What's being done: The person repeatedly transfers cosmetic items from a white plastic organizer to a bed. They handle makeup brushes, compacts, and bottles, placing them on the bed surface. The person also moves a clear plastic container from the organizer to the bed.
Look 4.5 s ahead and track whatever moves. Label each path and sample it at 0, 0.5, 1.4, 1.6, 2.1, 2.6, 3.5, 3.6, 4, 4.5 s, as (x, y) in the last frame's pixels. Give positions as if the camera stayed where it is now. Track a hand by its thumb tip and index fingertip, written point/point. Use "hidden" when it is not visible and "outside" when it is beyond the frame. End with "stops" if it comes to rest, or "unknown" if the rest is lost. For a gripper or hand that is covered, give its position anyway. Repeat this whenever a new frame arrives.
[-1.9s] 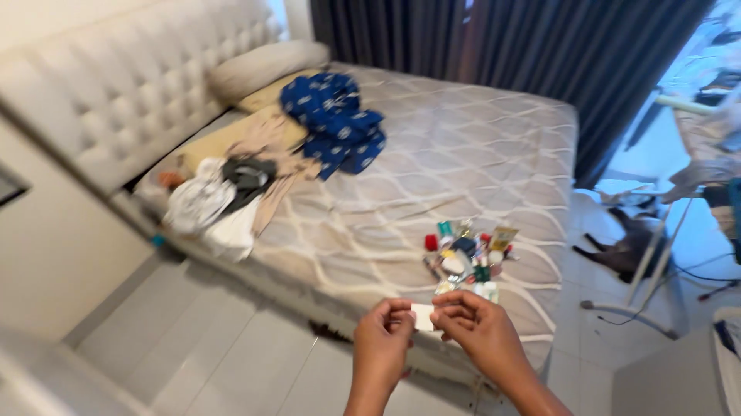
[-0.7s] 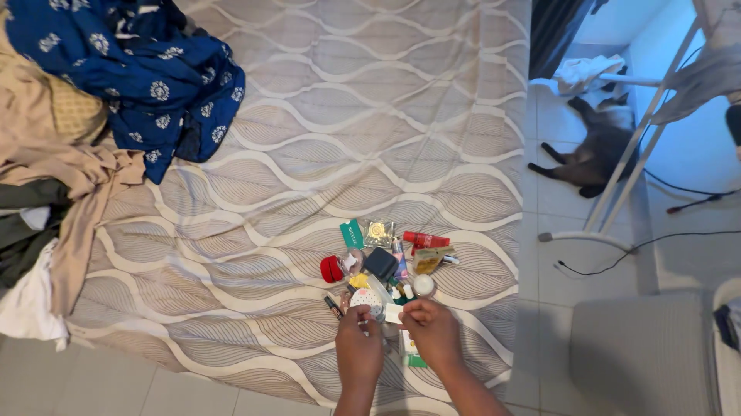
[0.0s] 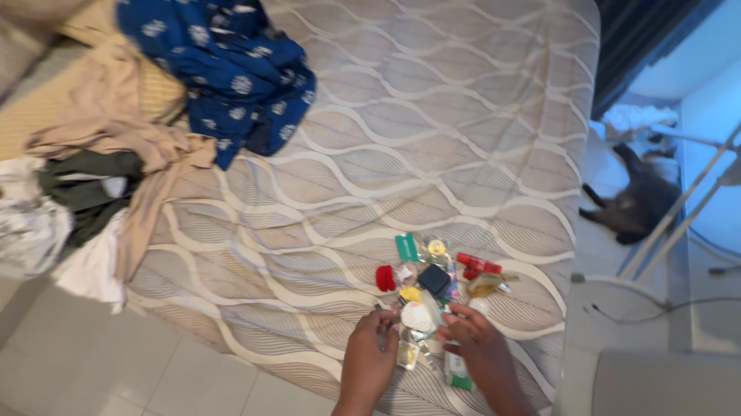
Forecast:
left hand: (395, 329)/(391, 315) (331, 402)/(317, 378) unknown
right hand: (454, 322)/(450, 311) (438, 334)/(436, 308) outside unknown

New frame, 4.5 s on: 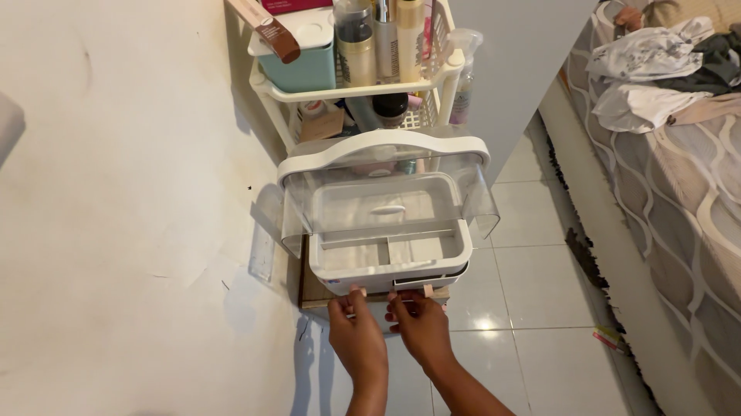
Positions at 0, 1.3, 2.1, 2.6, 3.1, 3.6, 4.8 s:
wide white organizer drawer: (391, 296) (404, 316) (407, 319) (407, 319) (407, 319) (407, 319) hidden
pair of makeup brushes, one thick and one thin: hidden (404, 323) (410, 325) (421, 320) (419, 315) (414, 317) (625, 326)
left hand: (355, 290)/(361, 304) (356, 324)/(352, 316) (396, 330)/(403, 317) (400, 320)/(407, 315) (398, 318)/(403, 314) (401, 321)/(402, 317) (611, 332)/(609, 339)
right hand: (392, 295)/(391, 304) (417, 344)/(413, 352) (430, 324)/(428, 312) (433, 318)/(431, 305) (425, 324)/(417, 312) (427, 329)/(421, 323) (649, 374)/(627, 375)

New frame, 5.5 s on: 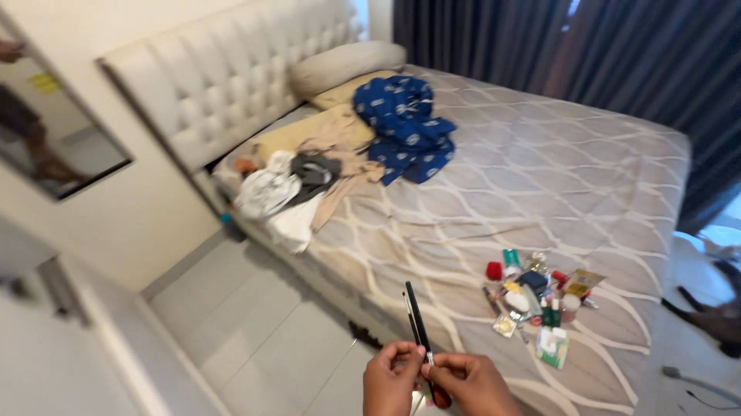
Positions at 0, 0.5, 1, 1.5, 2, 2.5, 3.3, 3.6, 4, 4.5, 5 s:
pair of makeup brushes, one thick and one thin: (420, 342) (453, 249) (452, 256) (453, 242) (472, 253) stops
left hand: (421, 348)/(420, 351) (446, 285)/(444, 289) (441, 293)/(438, 294) (445, 280)/(441, 279) (412, 286)/(405, 283) (361, 297)/(356, 302) outside outside outside outside outside
right hand: (429, 370)/(424, 375) (445, 302)/(441, 305) (446, 301)/(449, 302) (446, 285)/(450, 290) (445, 289)/(452, 283) (387, 285)/(387, 269) outside outside outside outside outside

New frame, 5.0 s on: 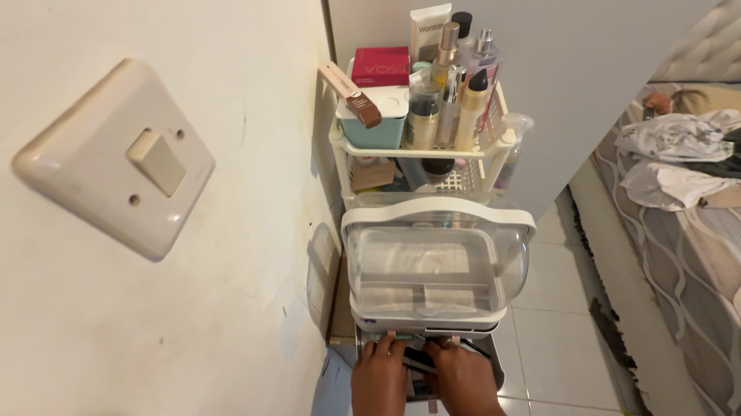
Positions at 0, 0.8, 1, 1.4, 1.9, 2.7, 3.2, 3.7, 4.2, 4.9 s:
thin black makeup brushes: hidden hidden hidden (405, 399) (397, 400) (484, 403) outside outside outside outside
black makeup brushes with red-brown bristles: (419, 359) (418, 364) (417, 366) (422, 374) (430, 386) outside outside outside outside outside
left hand: (400, 367)/(404, 341) (403, 367)/(405, 361) (401, 368)/(403, 363) (392, 383)/(387, 371) (408, 385)/(403, 377) (470, 383)/(475, 380) outside outside outside outside
right hand: (430, 380)/(427, 351) (435, 377)/(432, 372) (438, 376)/(436, 375) (438, 380)/(432, 371) (437, 393)/(436, 372) (518, 414)/(505, 413) outside outside outside outside

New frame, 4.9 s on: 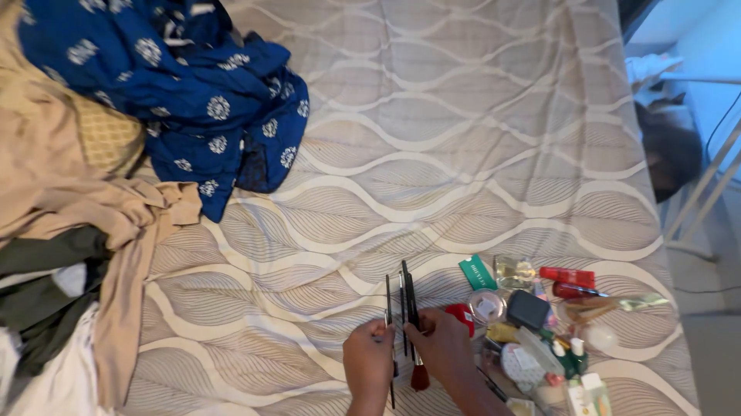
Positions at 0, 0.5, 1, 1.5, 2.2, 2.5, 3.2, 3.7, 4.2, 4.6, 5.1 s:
thin black makeup brushes: (390, 337) (388, 303) (385, 300) (407, 307) (407, 307) (407, 307) hidden hidden hidden hidden hidden
black makeup brushes with red-brown bristles: (413, 328) (404, 305) (407, 293) (434, 291) (434, 291) (434, 291) hidden hidden hidden hidden hidden
left hand: (392, 325)/(385, 325) (392, 303)/(388, 302) (388, 296)/(382, 302) (391, 290)/(383, 297) outside outside unknown
right hand: (406, 326)/(417, 323) (400, 313)/(416, 303) (409, 302)/(420, 297) (411, 302)/(430, 277) (428, 358)/(431, 307) outside/(361, 405) outside unknown

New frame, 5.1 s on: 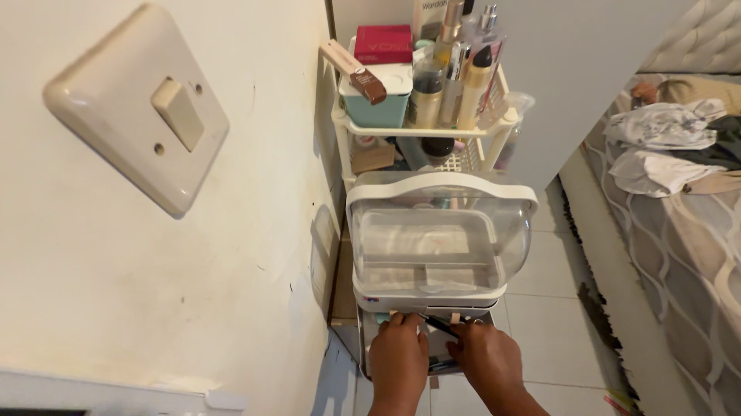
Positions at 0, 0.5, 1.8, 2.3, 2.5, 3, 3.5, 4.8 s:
pair of slim black eye brushes: (446, 327) (438, 326) (475, 332) (470, 330) (462, 322) (463, 339) (572, 339) outside
teal compact case: (383, 318) (383, 318) (390, 317) (391, 314) (395, 321) (393, 349) (506, 337) outside
left hand: (421, 336)/(418, 321) (411, 329)/(407, 326) (407, 323)/(371, 321) (413, 313)/(364, 313) (415, 324)/(370, 317) (408, 369)/(366, 332) (524, 352)/(490, 337) outside
right hand: (453, 345)/(453, 334) (447, 335)/(450, 331) (479, 351)/(483, 349) (468, 339)/(470, 340) (464, 334)/(468, 333) (469, 353)/(469, 347) (566, 347)/(557, 343) outside

